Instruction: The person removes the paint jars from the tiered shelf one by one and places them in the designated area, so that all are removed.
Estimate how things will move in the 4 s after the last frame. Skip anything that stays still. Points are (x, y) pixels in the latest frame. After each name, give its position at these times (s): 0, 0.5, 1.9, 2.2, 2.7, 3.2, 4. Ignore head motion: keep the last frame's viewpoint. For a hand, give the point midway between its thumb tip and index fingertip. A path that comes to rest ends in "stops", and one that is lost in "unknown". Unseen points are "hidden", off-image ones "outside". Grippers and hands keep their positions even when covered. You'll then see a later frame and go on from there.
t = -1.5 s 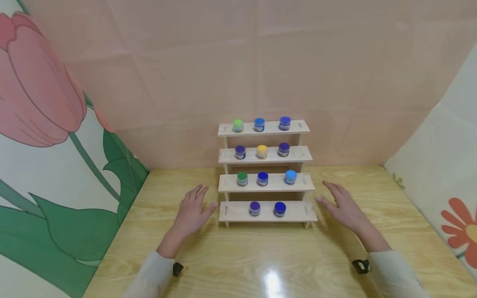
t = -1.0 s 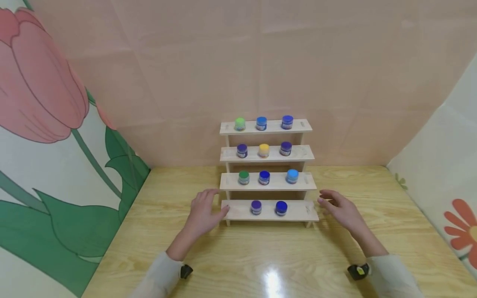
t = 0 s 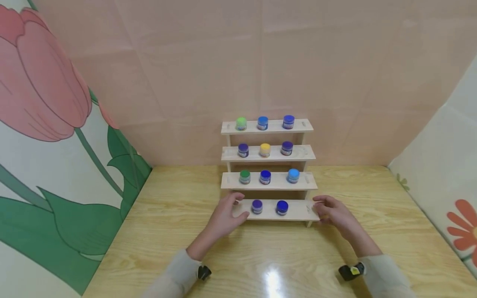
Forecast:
small purple-lidded paint jar: (257, 207) (257, 207) (255, 206) (246, 205) (226, 203) (211, 197) (206, 186)
left hand: (255, 205) (263, 205) (267, 206) (259, 207) (239, 204) (224, 197) (218, 186)

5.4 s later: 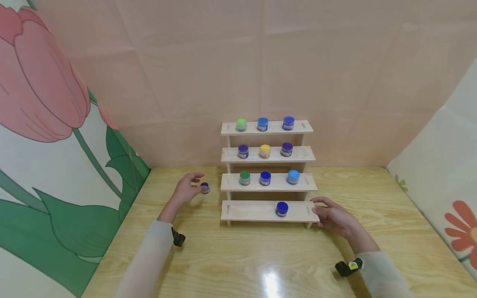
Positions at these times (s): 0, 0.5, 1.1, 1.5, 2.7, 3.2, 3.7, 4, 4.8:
dark blue-lidded paint jar: (282, 209) (282, 209) (282, 209) (282, 209) (282, 209) (282, 208) (279, 208) (270, 209) (239, 210)
left hand: (214, 181) (225, 187) (254, 201) (268, 203) (292, 208) (294, 209) (291, 209) (283, 211) (251, 211)

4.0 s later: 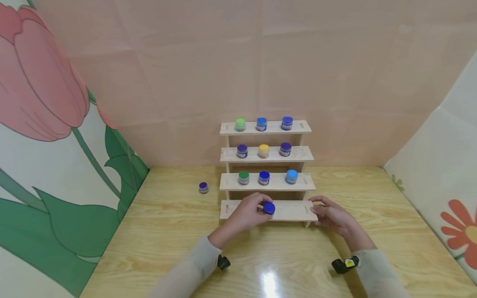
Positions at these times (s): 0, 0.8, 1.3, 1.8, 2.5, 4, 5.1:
dark blue-lidded paint jar: (269, 209) (238, 210) (218, 204) (199, 198) (192, 189) stops
left hand: (282, 210) (250, 211) (229, 205) (211, 198) (203, 190) (208, 178) (241, 177)

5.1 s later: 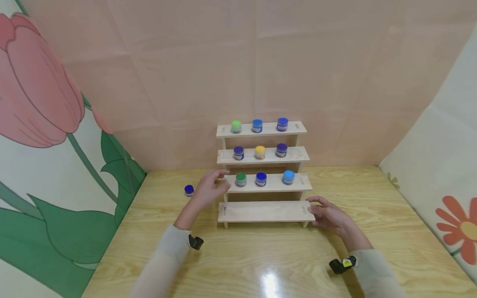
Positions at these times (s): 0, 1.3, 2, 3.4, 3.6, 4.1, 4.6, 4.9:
dark green-lidded paint jar: (241, 180) (241, 179) (239, 177) (197, 186) (190, 187) (180, 192) stops
left hand: (238, 179) (252, 177) (251, 177) (208, 186) (203, 186) (192, 190) stops

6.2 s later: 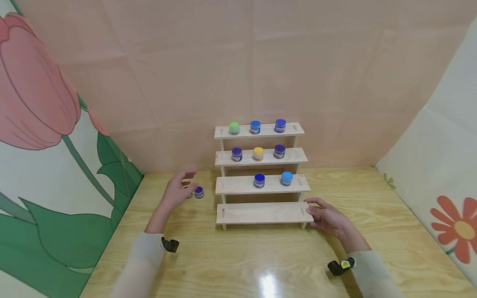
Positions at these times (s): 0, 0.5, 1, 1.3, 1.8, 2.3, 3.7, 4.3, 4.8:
dark blue-lidded paint jar: (259, 180) (259, 180) (259, 180) (259, 180) (259, 180) (259, 180) (232, 181) (207, 185) (197, 193)
left hand: (206, 178) (233, 177) (253, 176) (260, 175) (267, 177) (271, 178) (243, 180) (218, 186) (208, 191)

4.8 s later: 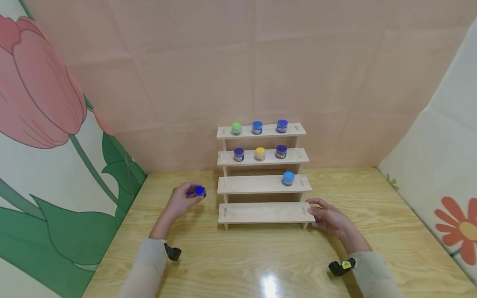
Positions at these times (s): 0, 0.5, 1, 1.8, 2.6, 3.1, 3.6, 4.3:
dark blue-lidded paint jar: (200, 192) (197, 198) (199, 201) stops
left hand: (210, 191) (208, 196) (209, 200) (209, 203) (218, 187) (242, 180) (264, 178) (288, 178)

